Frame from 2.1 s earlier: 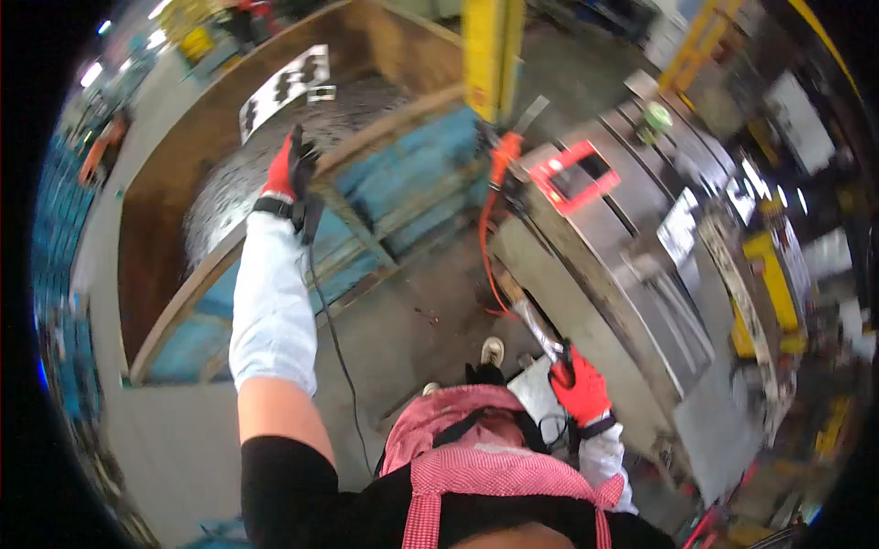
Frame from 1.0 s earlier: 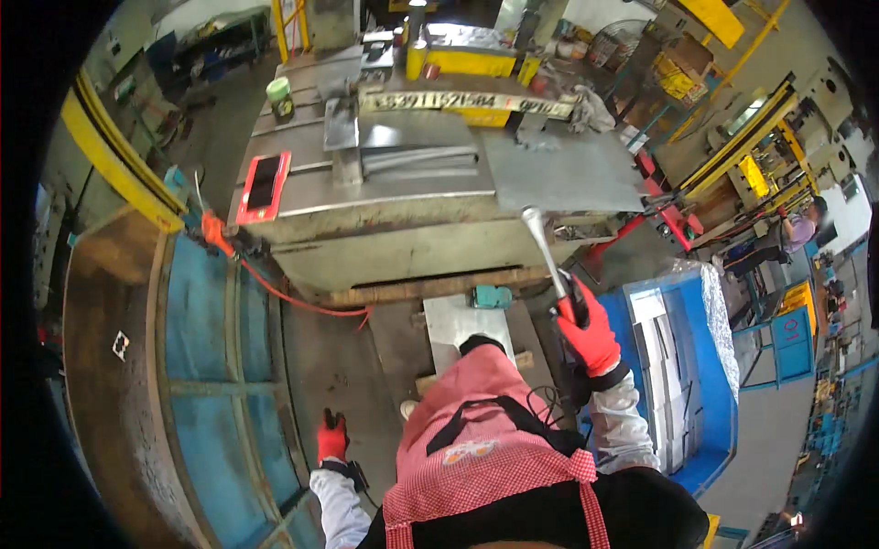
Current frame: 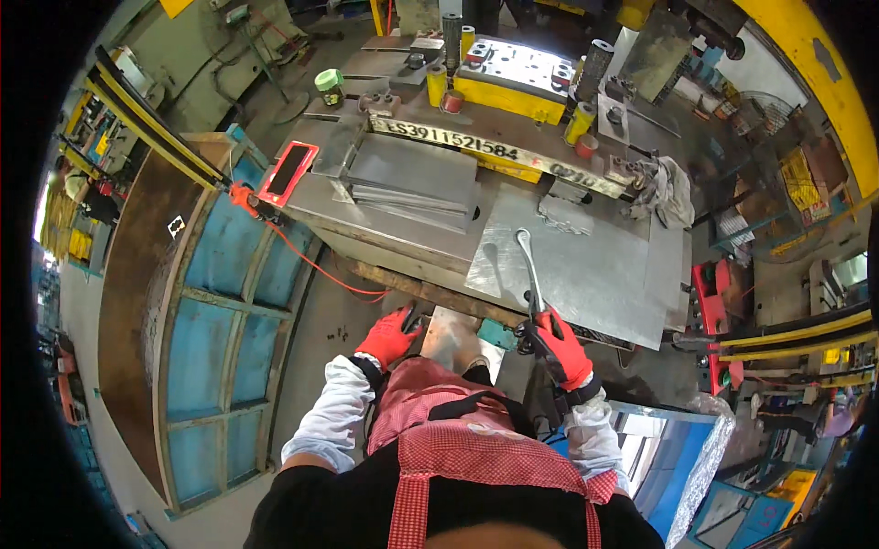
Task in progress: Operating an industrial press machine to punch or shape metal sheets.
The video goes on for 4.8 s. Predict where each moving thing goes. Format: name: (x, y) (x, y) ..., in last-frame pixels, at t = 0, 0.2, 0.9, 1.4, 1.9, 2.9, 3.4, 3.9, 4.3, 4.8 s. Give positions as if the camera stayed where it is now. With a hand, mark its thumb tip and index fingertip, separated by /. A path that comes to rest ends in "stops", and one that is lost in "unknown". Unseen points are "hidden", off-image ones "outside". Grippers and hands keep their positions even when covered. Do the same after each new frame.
long silver magnetic pickup tool: (532, 274) (520, 262) (495, 198) (628, 236) (620, 217) (493, 176) (537, 277) (557, 158) (541, 154) (628, 254)
rectangular metal sheet: (415, 167) (415, 167) (415, 167) (415, 167) (415, 167) (414, 167) (483, 168) (531, 92) (507, 86) (512, 90)
left hand: (418, 328)/(410, 302) (421, 324)/(411, 300) (411, 317)/(404, 301) (521, 237)/(512, 222) (555, 203)/(542, 197) (413, 209)/(431, 196) (459, 198)/(470, 188) (472, 105)/(488, 103) (485, 118)/(504, 128) (489, 113)/(500, 120)
right hand: (538, 328)/(532, 314) (525, 314)/(530, 285) (502, 244)/(507, 219) (601, 256)/(604, 248) (591, 229)/(590, 228) (508, 222)/(510, 204) (554, 334)/(552, 300) (549, 218)/(541, 208) (554, 200)/(547, 200) (607, 278)/(611, 269)

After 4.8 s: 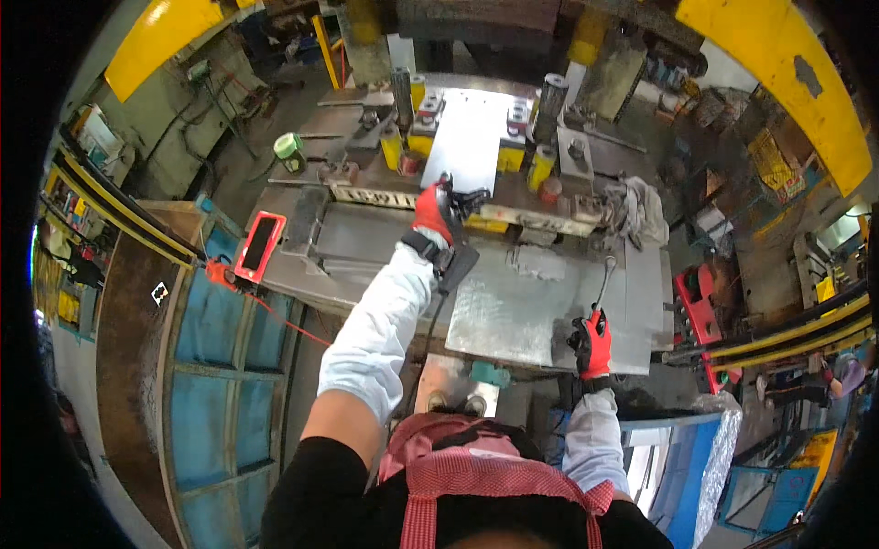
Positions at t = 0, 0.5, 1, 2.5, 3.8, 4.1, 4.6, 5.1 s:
long silver magnetic pickup tool: (603, 290) (611, 308) (611, 310) (618, 311) (617, 315) (621, 306) (489, 126) (560, 281)
small stamped metal piece: hidden hidden hidden hidden hidden hidden (471, 112) (547, 259)
left hand: (445, 173)/(457, 177) (449, 179)/(459, 182) (446, 174)/(470, 180) (457, 185)/(473, 177) (458, 186)/(465, 183) (453, 172)/(477, 178) (450, 176)/(469, 179) (445, 179)/(462, 178)
right hand: (584, 318)/(588, 306) (594, 324)/(593, 324) (590, 327)/(591, 327) (593, 325)/(593, 326) (600, 326)/(599, 324) (597, 328)/(608, 316) (493, 132)/(487, 138) (568, 313)/(561, 304)

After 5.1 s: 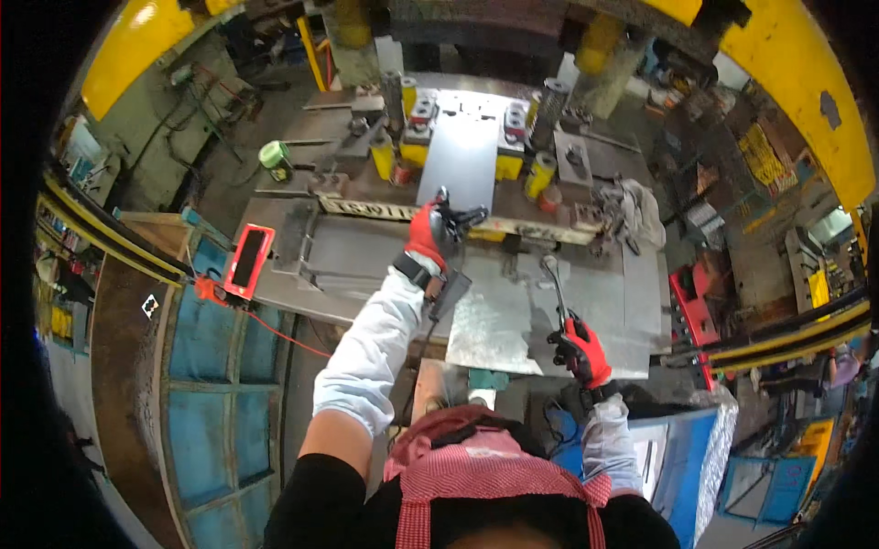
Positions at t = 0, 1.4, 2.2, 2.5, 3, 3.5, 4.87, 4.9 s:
long silver magnetic pickup tool: (559, 292) (604, 329) (603, 330) (602, 332) (603, 329) (600, 299) (556, 294) (535, 297)
rectangular metal sheet: (461, 159) (415, 169) (415, 169) (415, 169) (415, 169) (415, 169) (397, 273) (393, 286)
left hand: (440, 191)/(457, 188) (381, 341)/(383, 309) stops
right hand: (568, 325)/(561, 315) (589, 346)/(587, 343) (585, 348)/(585, 346) (583, 347)/(584, 345) (584, 345)/(584, 349) (573, 333)/(588, 313) (557, 344)/(568, 305) (552, 347)/(564, 301)

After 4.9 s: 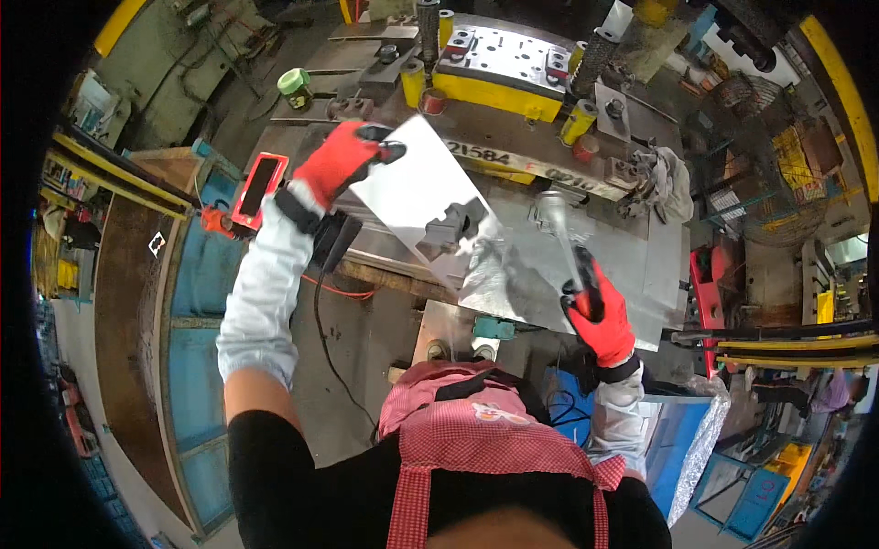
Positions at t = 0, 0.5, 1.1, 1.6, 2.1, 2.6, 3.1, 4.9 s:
long silver magnetic pickup tool: (566, 244) (544, 201) (535, 84) (633, 301) (635, 297) (635, 295) (635, 295) (590, 234)
rectangular metal sheet: (427, 200) (502, 188) (502, 73) (492, 77) (494, 80) (494, 80) hidden (386, 245)
left hand: (386, 153)/(388, 148) (398, 125)/(436, 131) (473, 123)/(500, 128) (476, 118)/(506, 123) (477, 117)/(505, 121) (492, 127)/(507, 125) (509, 145)/(506, 141) (309, 310)/(318, 296)
right hand: (576, 301)/(595, 253) (564, 261)/(557, 223) (540, 119)/(539, 109) (622, 303)/(603, 304) (620, 299)/(606, 305) (613, 299)/(609, 301) (619, 301)/(610, 303) (592, 280)/(588, 257)

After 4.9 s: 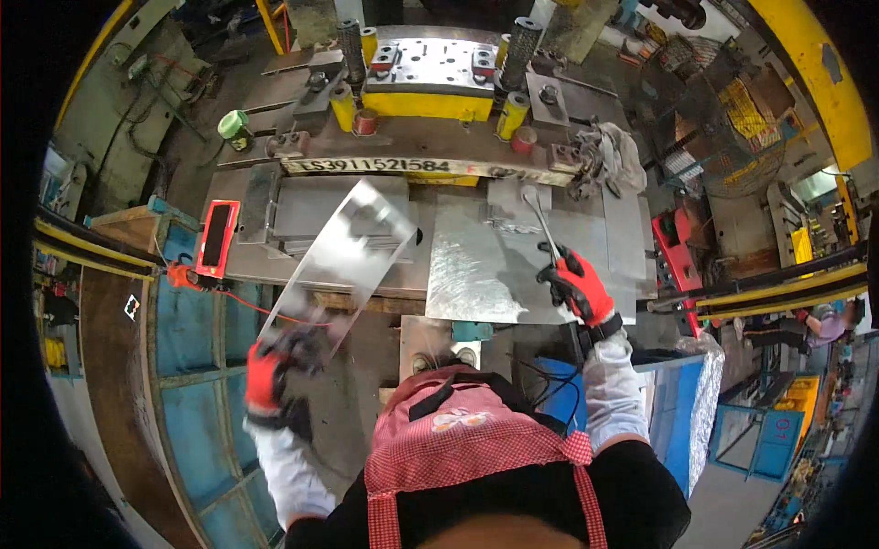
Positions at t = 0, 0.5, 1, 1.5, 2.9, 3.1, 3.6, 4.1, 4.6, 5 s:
long silver magnetic pickup tool: (544, 225) (553, 234) (422, 196) (452, 284) (581, 249) (593, 265) stops
rectangular metal sheet: (319, 206) (319, 206) (319, 206) (345, 255) (432, 91) (434, 90) (435, 91) (433, 91) (439, 119) (437, 85)
left hand: (283, 348)/(288, 332) (112, 384)/(108, 371) (353, 305)/(365, 296) (363, 296)/(369, 293) (409, 127)/(426, 124) stops
right hand: (553, 270)/(546, 248) (550, 267)/(546, 256) (444, 220)/(441, 217) (483, 318)/(472, 302) (562, 268)/(563, 261) (568, 282)/(569, 284) stops

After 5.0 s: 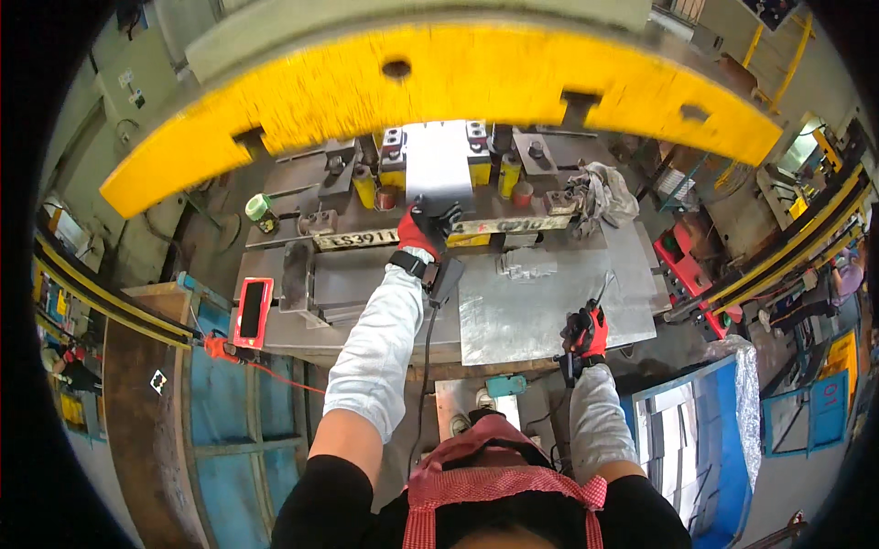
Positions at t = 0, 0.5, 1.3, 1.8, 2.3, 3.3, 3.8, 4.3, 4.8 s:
long silver magnetic pickup tool: (602, 292) (597, 282) (546, 218) (560, 276) (587, 295) stops
rectangular metal sheet: (438, 162) (436, 169) (432, 181) (432, 147) (422, 150) (428, 160) stops
small stamped metal piece: hidden hidden (503, 189) (528, 262) stops
left hand: (419, 196)/(434, 194) (422, 196)/(436, 191) (415, 216)/(424, 210) (416, 174)/(431, 174) (414, 180)/(427, 178) (387, 357)/(382, 333) stops
right hand: (584, 310)/(585, 315) (578, 306)/(584, 291) (559, 254)/(547, 238) (562, 307)/(557, 294) (582, 323)/(580, 311) (580, 313)/(582, 304) stops

